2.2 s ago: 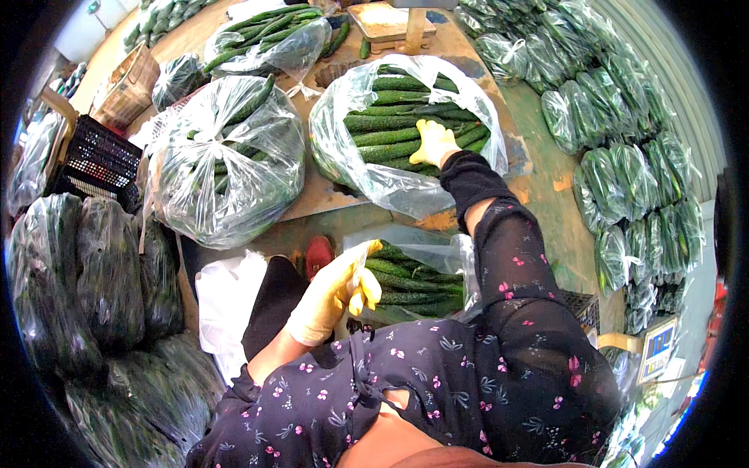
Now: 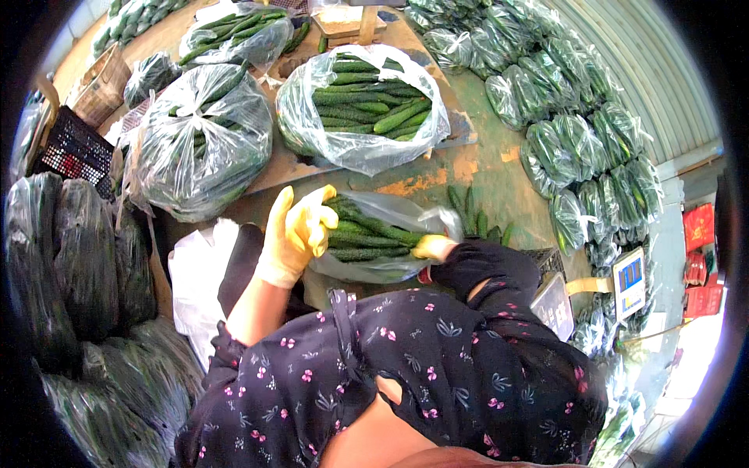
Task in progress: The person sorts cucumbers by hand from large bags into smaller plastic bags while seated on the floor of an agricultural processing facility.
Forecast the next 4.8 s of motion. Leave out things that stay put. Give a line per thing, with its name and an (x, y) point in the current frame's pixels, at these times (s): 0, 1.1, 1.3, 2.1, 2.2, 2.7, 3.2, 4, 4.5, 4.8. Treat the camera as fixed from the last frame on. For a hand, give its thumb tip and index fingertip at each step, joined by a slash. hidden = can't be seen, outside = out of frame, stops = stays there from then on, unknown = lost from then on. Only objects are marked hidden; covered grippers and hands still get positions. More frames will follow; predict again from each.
small clear plastic bag of cucumbers: (377, 238) (374, 192) (379, 203) (375, 204) (372, 197) (365, 188) (365, 194) (374, 219) stops
slender green cucumber: (377, 226) (370, 125) (387, 151) (377, 149) (374, 137) (369, 115) (361, 127) (375, 197) hidden hidden
long light green cucumber: (401, 116) (401, 84) (409, 110) (389, 117) hidden hidden hidden hidden hidden hidden
curved green cucumber: hidden hidden hidden hidden hidden hidden (392, 145) (396, 154) (397, 200) (371, 221)
left hand: (276, 190)/(326, 193) (303, 180)/(331, 180) (298, 180)/(329, 178) (302, 182)/(330, 179) (303, 181)/(331, 178) (307, 178)/(331, 180) (303, 184)/(328, 184) (290, 175)/(320, 177) (292, 170)/(323, 173) (297, 172)/(329, 178)
right hand: (417, 254)/(411, 252) (415, 94)/(414, 77) (470, 104)/(454, 91) (401, 139)/(396, 132) (394, 131)/(389, 122) (394, 141)/(382, 127) (396, 137)/(396, 132) (455, 130)/(438, 123) (428, 177)/(416, 176) (425, 203)/(420, 200)

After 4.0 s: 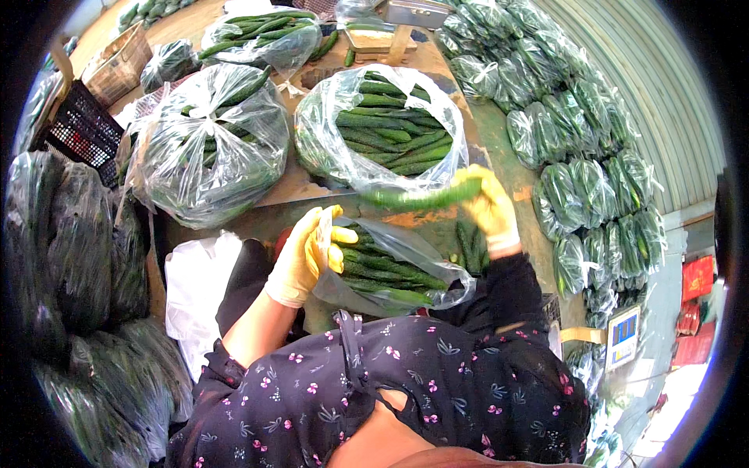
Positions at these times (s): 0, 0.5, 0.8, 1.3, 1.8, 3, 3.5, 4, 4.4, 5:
small clear plastic bag of cucumbers: (392, 267) (394, 275) (395, 270) (388, 261) (381, 272) (385, 283) (376, 282) (376, 281) (381, 284) (384, 284)
curved green cucumber: (424, 198) (416, 244) (389, 270) (378, 275) (362, 278) (422, 265) (396, 265) (390, 255) (386, 266) (376, 240)
left hand: (312, 209)/(342, 211) (315, 205)/(346, 210) (320, 209)/(352, 215) (317, 213)/(351, 221) (317, 211)/(350, 217) (322, 210)/(346, 212) (330, 210)/(352, 210) (325, 211)/(351, 210) (368, 255)/(358, 223) (371, 261)/(345, 214)
right hand: (488, 183)/(472, 171) (451, 226)/(440, 221) (442, 247)/(437, 243) (408, 282)/(407, 276) (390, 281)/(391, 282) (439, 268)/(438, 246) (435, 219)/(412, 238) (433, 223)/(405, 236) (422, 266)/(405, 250) (400, 239)/(398, 221)

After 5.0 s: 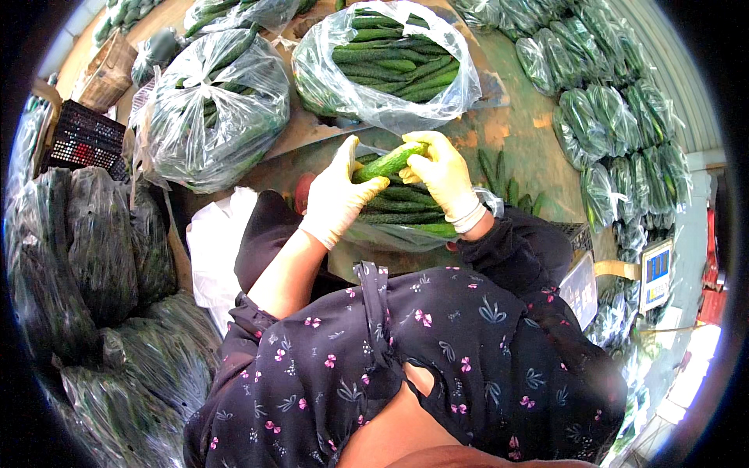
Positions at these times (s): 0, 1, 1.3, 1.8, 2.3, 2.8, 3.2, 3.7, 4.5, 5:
small clear plastic bag of cucumbers: (404, 208) (408, 184) (393, 157) (387, 154) (406, 198) (389, 200) (402, 173) (382, 143) (402, 180) (405, 216)
curved green cucumber: (389, 163) (417, 196) (411, 170) (402, 171) (416, 213) (412, 200) (408, 189) (397, 157) (405, 197) (408, 221)
pair of green cucumbers: hidden hidden hidden (377, 50) (450, 80) (378, 202) (377, 168) (367, 144) (379, 176) hidden
pair of long green cucumbers: hidden hidden hidden hidden hidden hidden (403, 51) (389, 51) (453, 39) (433, 130)
left hand: (386, 185)/(353, 141) (342, 145)/(362, 142) (333, 142)/(353, 142) (331, 137)/(352, 139) (331, 141)/(351, 140) (308, 143)/(340, 146) (333, 148)/(358, 146) (336, 147)/(354, 146) (333, 142)/(356, 141) (352, 133)/(372, 129)
right hand: (413, 158)/(409, 140) (428, 124)/(424, 119) (371, 59)/(364, 51) (378, 76)/(374, 68) (451, 103)/(424, 84) (394, 211)/(385, 184) (417, 80)/(416, 67) (408, 57)/(408, 37) (496, 25)/(489, 15) (506, 78)/(476, 68)

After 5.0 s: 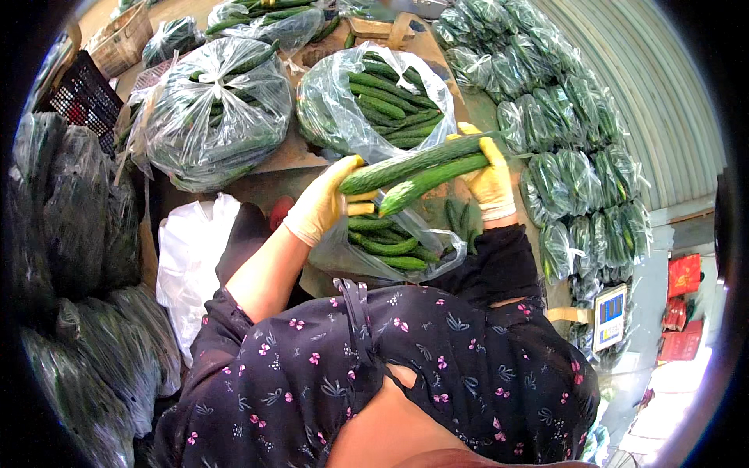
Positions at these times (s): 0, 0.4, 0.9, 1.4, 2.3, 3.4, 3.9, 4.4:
small clear plastic bag of cucumbers: (384, 243) (380, 246) (381, 241) (384, 235) (384, 224) (369, 235) (357, 229) (370, 231)
curved green cucumber: (386, 248) (374, 246) (388, 247) (386, 241) (388, 234) (454, 209) (424, 127) hidden
pair of long green cucumbers: (421, 172) (421, 185) (415, 193) (378, 214) (396, 208) hidden hidden hidden
left hand: (352, 162)/(367, 163) (363, 177)/(379, 192) (330, 150)/(348, 167) (317, 155)/(363, 177) (320, 158)/(359, 182) (359, 145)/(375, 163) (352, 168)/(369, 183) (323, 208)/(337, 219)
right hand: (488, 137)/(464, 126) (460, 144)/(449, 127) (471, 151)/(456, 148) (402, 221)/(403, 202) (432, 246)/(439, 219) (473, 215)/(458, 194) (424, 140)/(407, 119) unknown

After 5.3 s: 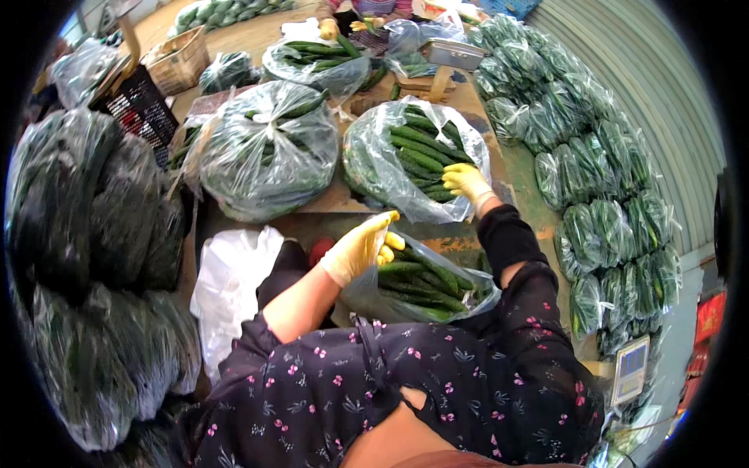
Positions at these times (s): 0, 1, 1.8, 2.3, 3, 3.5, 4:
small clear plastic bag of cucumbers: (419, 283) (404, 241) (417, 278) (403, 282) (401, 280) (370, 316) (365, 292)
thick dark cucumber: hidden (400, 131) (451, 196) (417, 228) (397, 271) hidden hidden
straight bumpy cucumber: hidden (403, 120) (474, 197) (448, 215) (443, 222) (321, 249) (210, 430)
left hand: (382, 219)/(399, 220) (375, 214)/(385, 222) (368, 224)/(385, 220) (361, 211)/(379, 215) (370, 220)/(375, 225) (357, 264)/(375, 259) (194, 416)/(201, 416)
right hand: (442, 175)/(442, 171) (416, 136)/(414, 123) (453, 217)/(442, 197) (423, 259)/(413, 235) (451, 245)/(428, 240) (363, 294)/(350, 277) (386, 214)/(370, 206)

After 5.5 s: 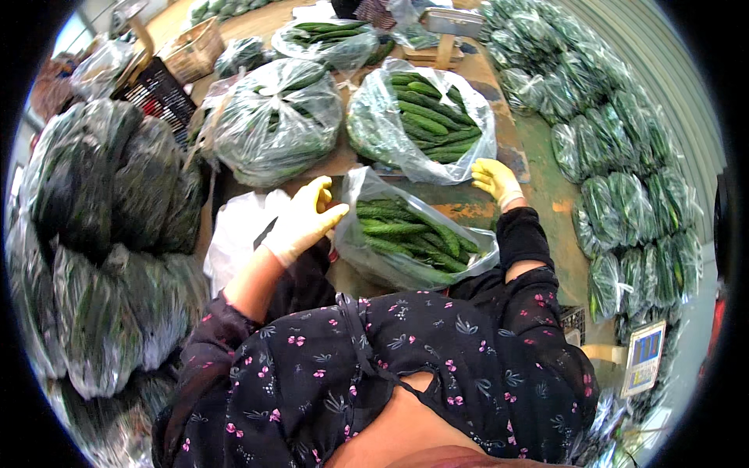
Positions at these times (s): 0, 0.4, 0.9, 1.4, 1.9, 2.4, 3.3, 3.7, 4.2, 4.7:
small clear plastic bag of cucumbers: (410, 234) (414, 213) (403, 195) (409, 212) (402, 235) (405, 241) (424, 241) (399, 238) (403, 216) (404, 172)
long dark bumpy cucumber: hidden hidden (421, 139) (451, 137) (451, 178) (488, 221) hidden hidden hidden hidden
slightly curved green cucumber: hidden (426, 125) (427, 125) (462, 136) (474, 185) (517, 208) (565, 220) (442, 216) hidden hidden
left hand: (343, 214)/(327, 185) (376, 200)/(371, 208) (377, 185)/(379, 196) (362, 170)/(377, 173) (355, 166)/(372, 168) (349, 169)/(370, 177) (345, 160)/(372, 172) (343, 163)/(378, 182) (341, 164)/(375, 177) (347, 165)/(372, 175)
right hand: (483, 161)/(478, 162) (430, 153)/(432, 142) (420, 153)/(430, 136) (477, 170)/(480, 163) (479, 221)/(463, 217) (531, 255)/(530, 238) (577, 255)/(559, 248) (484, 237)/(475, 224) (425, 200)/(420, 196) (441, 134)/(451, 121)

